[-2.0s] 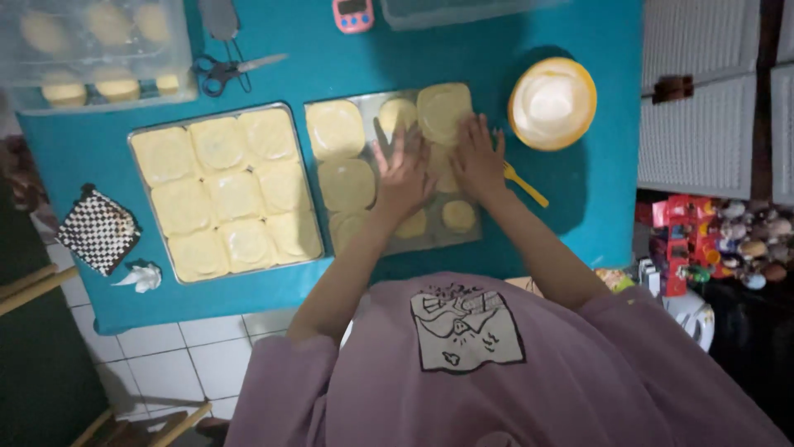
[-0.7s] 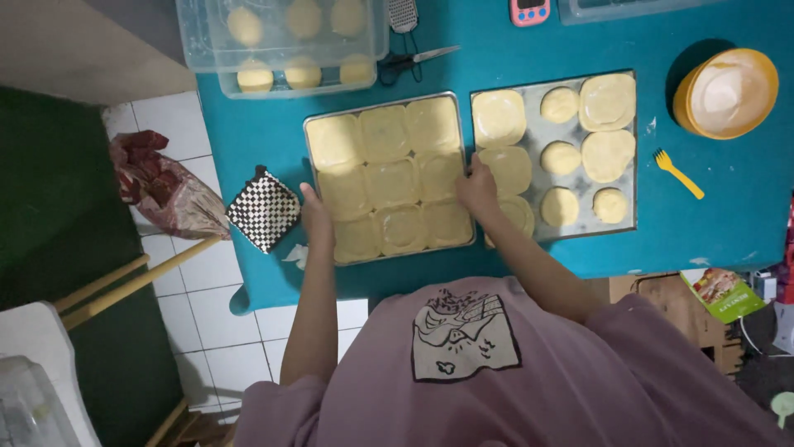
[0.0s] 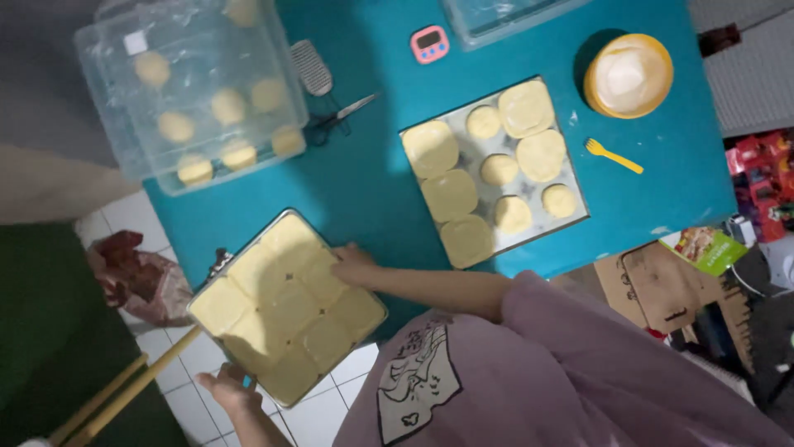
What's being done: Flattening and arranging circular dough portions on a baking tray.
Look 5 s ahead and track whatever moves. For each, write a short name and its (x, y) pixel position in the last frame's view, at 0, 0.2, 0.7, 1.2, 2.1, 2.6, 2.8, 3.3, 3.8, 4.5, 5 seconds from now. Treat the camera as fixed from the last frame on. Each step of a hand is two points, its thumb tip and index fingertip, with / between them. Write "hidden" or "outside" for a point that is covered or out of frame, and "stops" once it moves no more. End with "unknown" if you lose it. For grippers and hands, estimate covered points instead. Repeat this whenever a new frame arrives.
baking tray full of nine flattened dough squares: (287, 307) (273, 304) (255, 281) (255, 281) (255, 281) (255, 281) (255, 281) (255, 281) hidden hidden hidden
left hand: (196, 378)/(232, 359) (193, 351)/(206, 352) (456, 157)/(442, 126) (464, 114)/(457, 90) (470, 143)/(459, 113) (461, 140)/(451, 114) (447, 131)/(435, 108) (443, 135)/(433, 107) (440, 137)/(433, 111) (460, 154)/(455, 131) (469, 125)/(465, 93)
right hand: (332, 268)/(330, 251) (342, 265)/(338, 243) (477, 132)/(475, 115) (473, 105)/(464, 86) (490, 132)/(486, 103) (467, 142)/(468, 114) (465, 139)/(468, 110) (451, 133)/(453, 101) (453, 129)/(450, 101) (458, 118)/(455, 93) (472, 112)/(469, 86)

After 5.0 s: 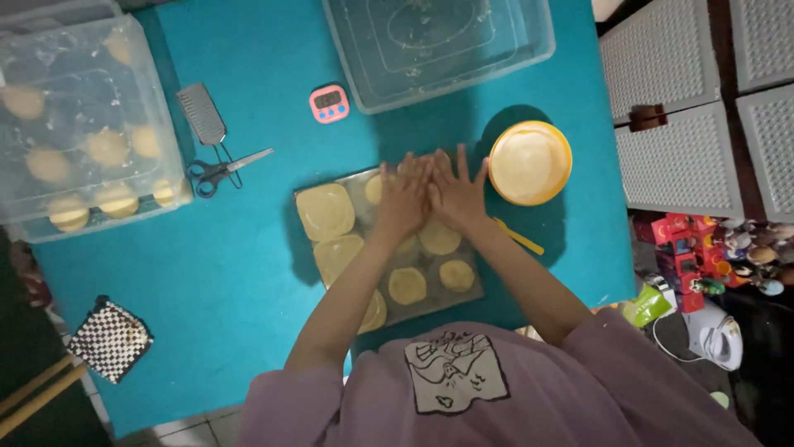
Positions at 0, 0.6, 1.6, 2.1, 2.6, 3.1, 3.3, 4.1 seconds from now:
left hand: (426, 198)/(425, 165) (411, 194)/(413, 166) (378, 253)/(364, 225) (423, 227)/(417, 200) (419, 195)/(415, 167) (422, 193)/(423, 161) (434, 200)/(427, 165) (440, 202)/(437, 171)
right hand: (430, 186)/(430, 157) (429, 211)/(430, 180) (394, 213)/(400, 180) (428, 208)/(436, 178) (425, 186)/(423, 159) (452, 178)/(455, 149) (506, 160)/(522, 139) (504, 164)/(513, 162)

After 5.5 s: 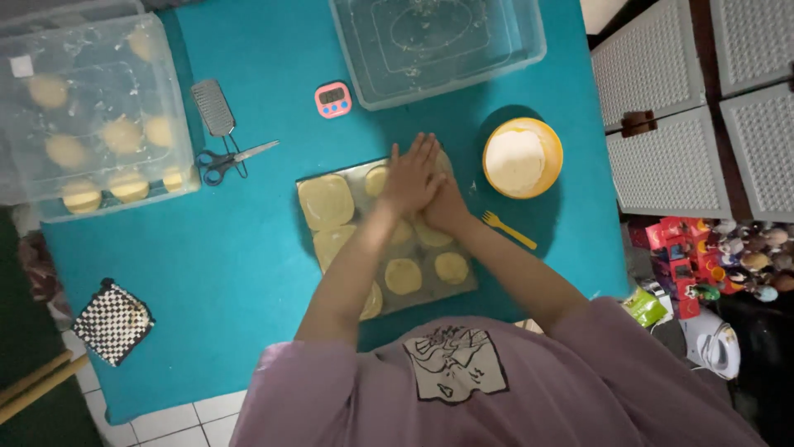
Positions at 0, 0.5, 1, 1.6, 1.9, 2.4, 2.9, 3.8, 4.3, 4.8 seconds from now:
yellow plastic fork: (510, 230) (510, 230) (502, 229) (429, 192) (424, 184) (417, 195) (419, 191) (422, 174) (433, 192) (432, 189)
small translucent plastic container: (426, 173) (520, 164) (509, 158) stops
left hand: (441, 176)/(435, 141) (321, 249)/(310, 226) (317, 291)/(311, 270) (308, 305)/(306, 290) (293, 299)/(295, 282) (290, 278)/(301, 265) (289, 277)/(299, 263) (289, 277)/(299, 265) (293, 274)/(299, 263) (301, 274)/(300, 264)
right hand: (413, 197)/(410, 160) (514, 192)/(533, 175) (500, 235)/(501, 221) (426, 192)/(425, 182) (418, 186)/(420, 175) (418, 195)/(420, 182) (414, 194)/(417, 183) (423, 179)/(426, 173) (431, 197)/(434, 186) (432, 195)/(433, 190)

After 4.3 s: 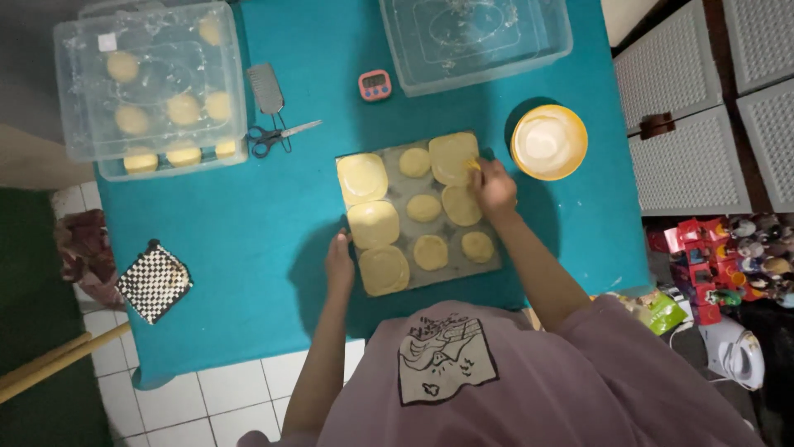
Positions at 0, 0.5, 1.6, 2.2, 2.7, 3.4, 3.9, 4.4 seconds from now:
yellow plastic fork: (475, 168) (473, 166) (526, 210) stops
left hand: (340, 234)/(344, 228) (346, 236)/(344, 229) (468, 230)/(457, 212) (456, 209)/(456, 189) (452, 189)/(449, 172) (459, 195)/(457, 195) (473, 257)/(469, 232) (479, 259)/(471, 229)
right hand: (474, 171)/(477, 161) (475, 169)/(475, 165) (476, 219)/(477, 199) (479, 211)/(472, 190) (484, 184)/(480, 173) (478, 195)/(474, 185) (485, 251)/(480, 228) (482, 249)/(482, 225)

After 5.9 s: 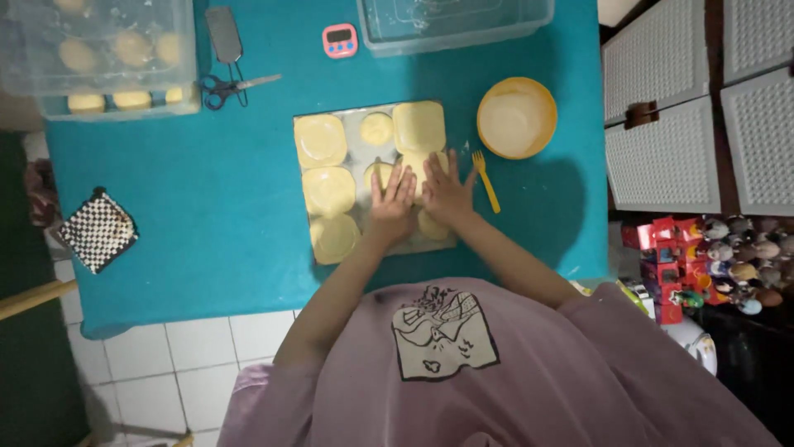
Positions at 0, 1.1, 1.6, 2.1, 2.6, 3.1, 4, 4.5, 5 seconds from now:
yellow plastic fork: (486, 181) (486, 181) (486, 181) (486, 181) (486, 181) (486, 181) (483, 167) (481, 161) (423, 174)
small translucent plastic container: (512, 118) (512, 118) (512, 118) (513, 114) (514, 120) (422, 182) (477, 132) (510, 117) (510, 117)
left hand: (417, 209)/(411, 177) (422, 220)/(417, 189) (425, 220)/(425, 188) (438, 205)/(433, 172) (443, 223)/(441, 192) (390, 178)/(385, 152) (367, 170)/(363, 150) (343, 214)/(349, 201) (370, 221)/(377, 211)
right hand: (425, 188)/(429, 162) (436, 213)/(440, 185) (433, 200)/(435, 172) (494, 136)/(498, 130) (495, 143)/(501, 140) (417, 216)/(417, 204) (461, 158)/(467, 155) (485, 176)/(485, 169) (425, 179)/(425, 166)

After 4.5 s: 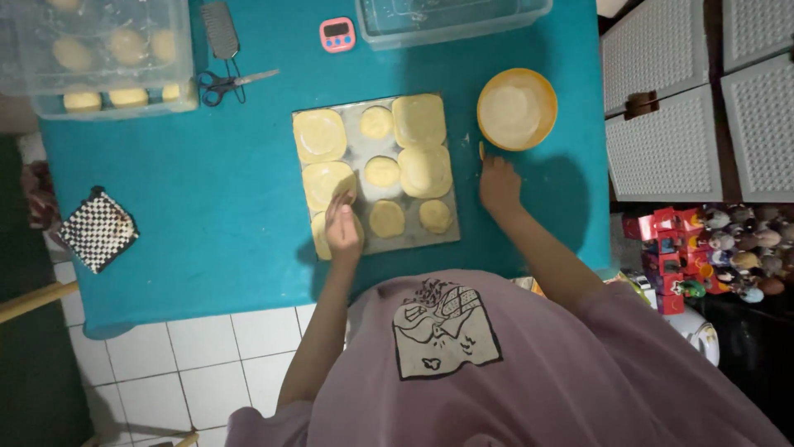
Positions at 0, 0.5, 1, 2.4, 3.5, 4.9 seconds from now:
yellow plastic fork: (483, 154) (424, 168) (429, 183) (442, 169) (469, 136) (459, 142)
left hand: (344, 208)/(350, 195) (371, 215)/(378, 205) (371, 218)/(380, 209) (374, 214)/(384, 207) (393, 218)/(395, 210) (420, 227)/(426, 199)
right hand: (486, 170)/(486, 162) (426, 172)/(426, 159) (433, 191)/(429, 179) (447, 177)/(445, 167) (463, 159)/(465, 148) (430, 212)/(432, 188)

